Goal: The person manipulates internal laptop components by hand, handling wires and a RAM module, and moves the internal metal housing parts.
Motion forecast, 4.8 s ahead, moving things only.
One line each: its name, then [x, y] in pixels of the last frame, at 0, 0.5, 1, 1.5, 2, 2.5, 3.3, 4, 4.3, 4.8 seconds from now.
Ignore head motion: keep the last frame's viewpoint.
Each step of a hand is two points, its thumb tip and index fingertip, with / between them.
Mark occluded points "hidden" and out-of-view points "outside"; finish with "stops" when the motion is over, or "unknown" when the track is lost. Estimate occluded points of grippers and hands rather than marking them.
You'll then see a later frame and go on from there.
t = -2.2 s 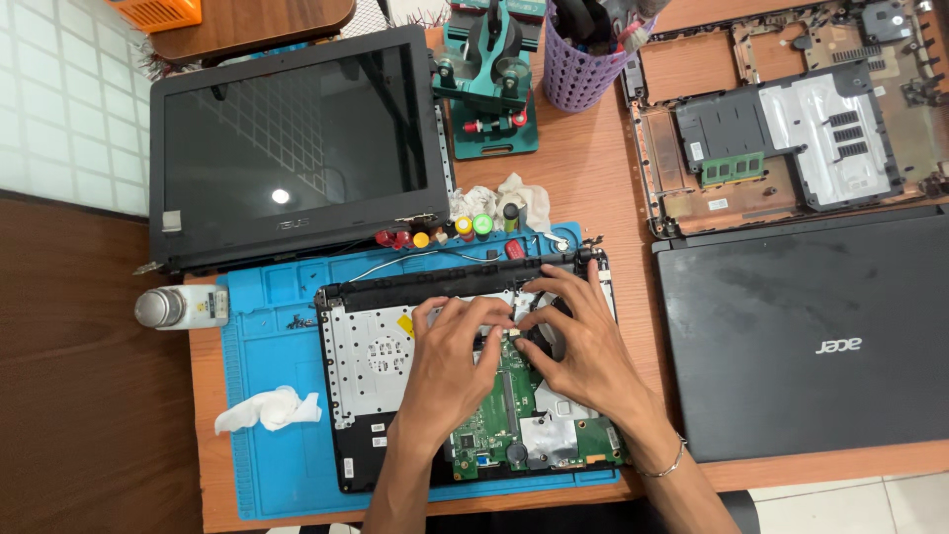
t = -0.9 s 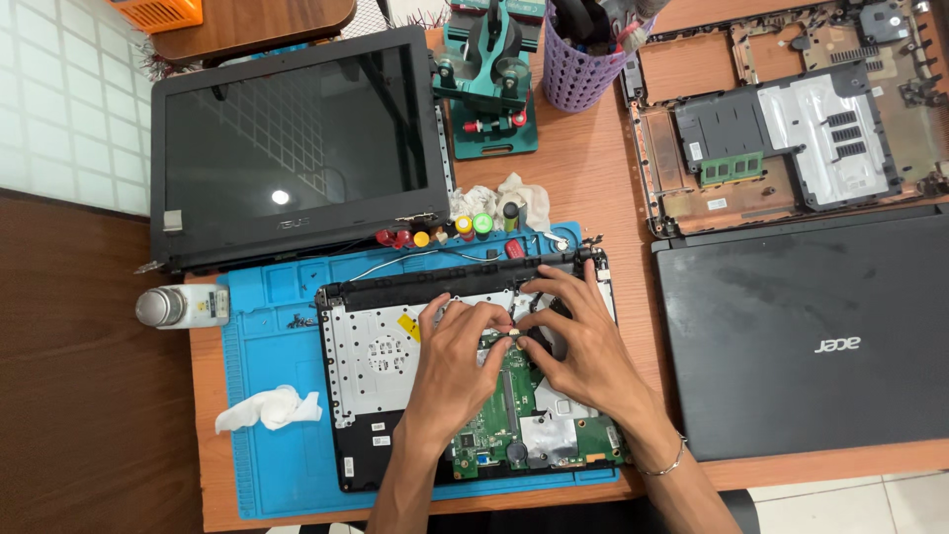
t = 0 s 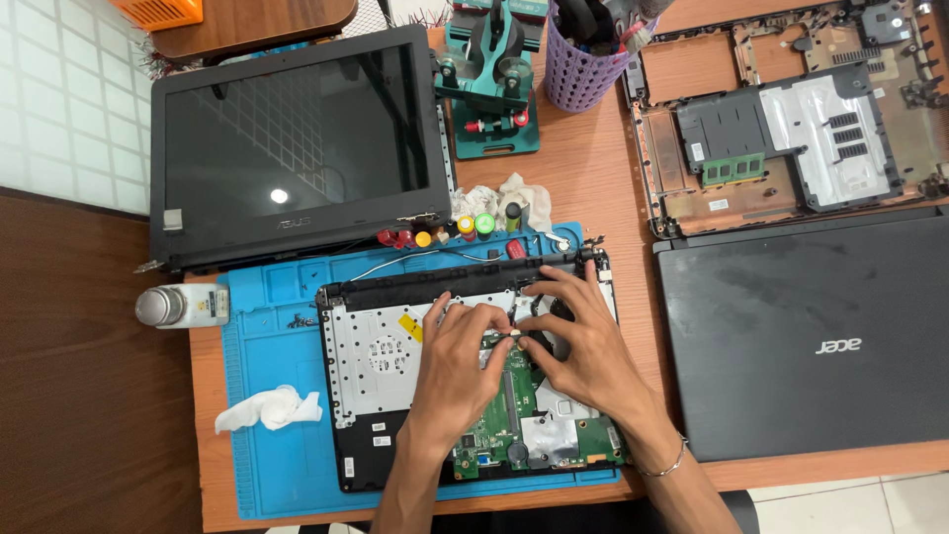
left hand: [512, 342]/[507, 328] [511, 343]/[504, 330] [509, 343]/[507, 327] [510, 342]/[507, 324] [510, 344]/[506, 322] [511, 344]/[504, 316] [497, 336]/[502, 311] [508, 330]/[497, 304] [505, 328]/[502, 300] [502, 320]/[499, 292]
right hand: [524, 345]/[519, 332] [525, 345]/[522, 332] [523, 344]/[522, 333] [524, 344]/[521, 333] [523, 344]/[522, 331] [524, 343]/[523, 322] [523, 344]/[516, 311] stops

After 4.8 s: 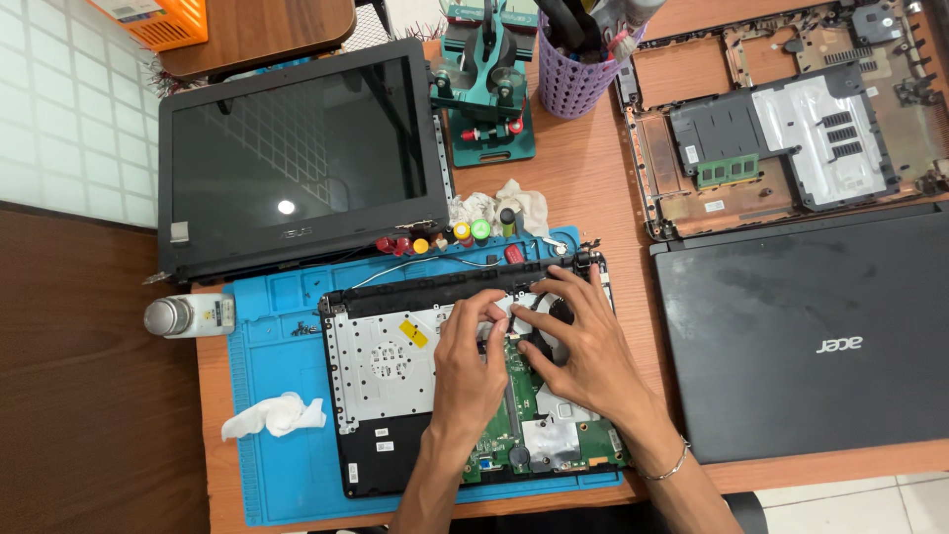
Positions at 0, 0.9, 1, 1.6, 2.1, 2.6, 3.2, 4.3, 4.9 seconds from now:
left hand: [503, 324]/[499, 297] [548, 383]/[515, 321] [541, 394]/[511, 325] [517, 355]/[515, 315] [500, 345]/[502, 307] [498, 334]/[494, 305] [501, 332]/[493, 303] [504, 336]/[494, 300] [511, 344]/[492, 298]

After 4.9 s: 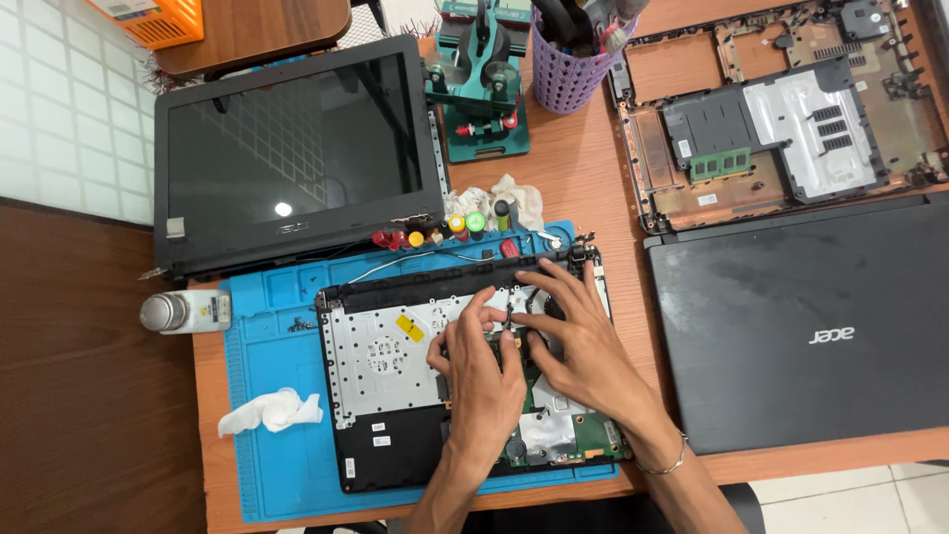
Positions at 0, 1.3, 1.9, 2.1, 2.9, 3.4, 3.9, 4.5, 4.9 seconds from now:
left hand: [510, 337]/[490, 292] [514, 341]/[496, 300] [498, 332]/[494, 291] [499, 332]/[489, 294] [493, 338]/[494, 309] [491, 341]/[492, 305] [499, 343]/[493, 308] [507, 341]/[501, 305] [507, 340]/[501, 310]

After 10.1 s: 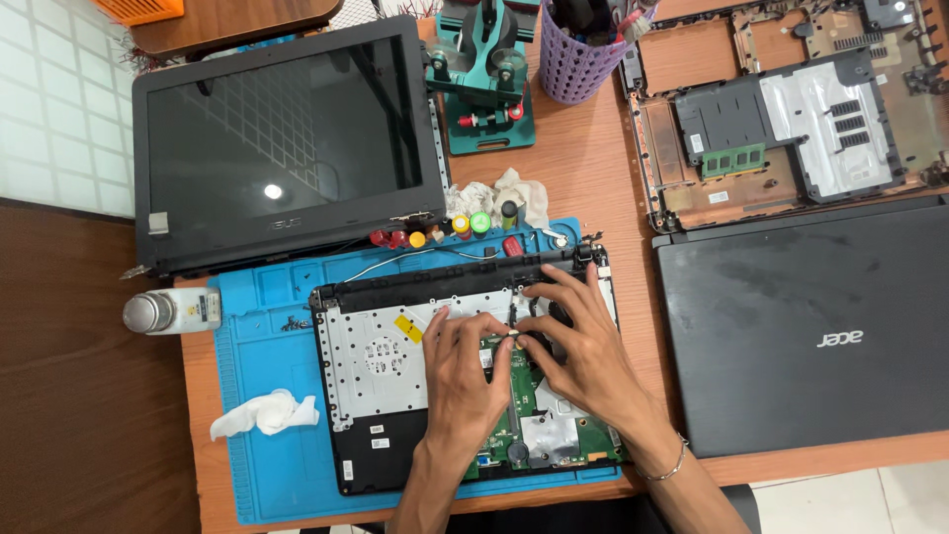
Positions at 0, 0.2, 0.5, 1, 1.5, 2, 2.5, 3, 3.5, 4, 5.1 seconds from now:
left hand: [508, 343]/[495, 324] [508, 343]/[496, 326] [508, 346]/[495, 326] [506, 342]/[497, 331] [505, 355]/[503, 334] [526, 381]/[526, 368] [517, 377]/[522, 365] [506, 384]/[513, 371] [480, 385]/[484, 372] [460, 396]/[462, 387] [338, 397]/[319, 365]
right hand: [523, 344]/[522, 330] [522, 344]/[523, 331] [524, 344]/[518, 329] [525, 345]/[523, 332] [542, 352]/[530, 338] [560, 381]/[553, 370] [554, 389]/[541, 372] [553, 390]/[536, 372] [552, 391]/[536, 373] [513, 423]/[514, 378] [581, 358]/[612, 293]

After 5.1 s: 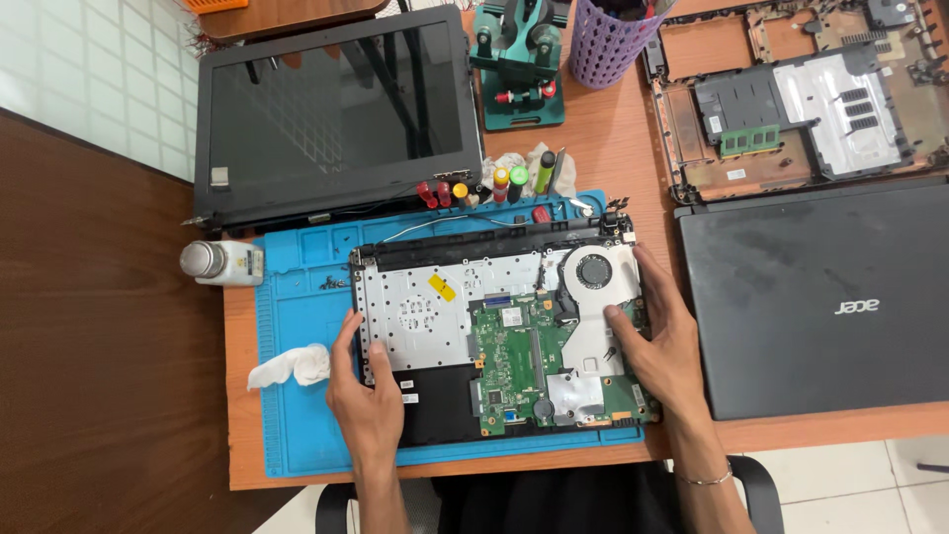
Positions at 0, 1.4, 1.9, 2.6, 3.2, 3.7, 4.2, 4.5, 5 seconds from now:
green RAM module: [749, 141] [749, 141] [749, 141] [746, 138] [739, 142] [738, 163] [625, 256] [558, 303] [507, 329]
left hand: [375, 344]/[357, 316] [496, 310]/[496, 274] [624, 257]/[630, 241] [731, 153]/[729, 132] [739, 148]/[725, 141] [730, 169]/[725, 156] [617, 236]/[607, 224] [556, 299]/[550, 287] [497, 333]/[493, 329]
right hand: [605, 310]/[635, 250] [634, 304]/[661, 246] [752, 267]/[761, 221] [814, 140]/[808, 112] [804, 144]/[798, 115] [799, 167]/[808, 122] [681, 249]/[666, 233] [594, 289]/[583, 276] [545, 325]/[532, 300]

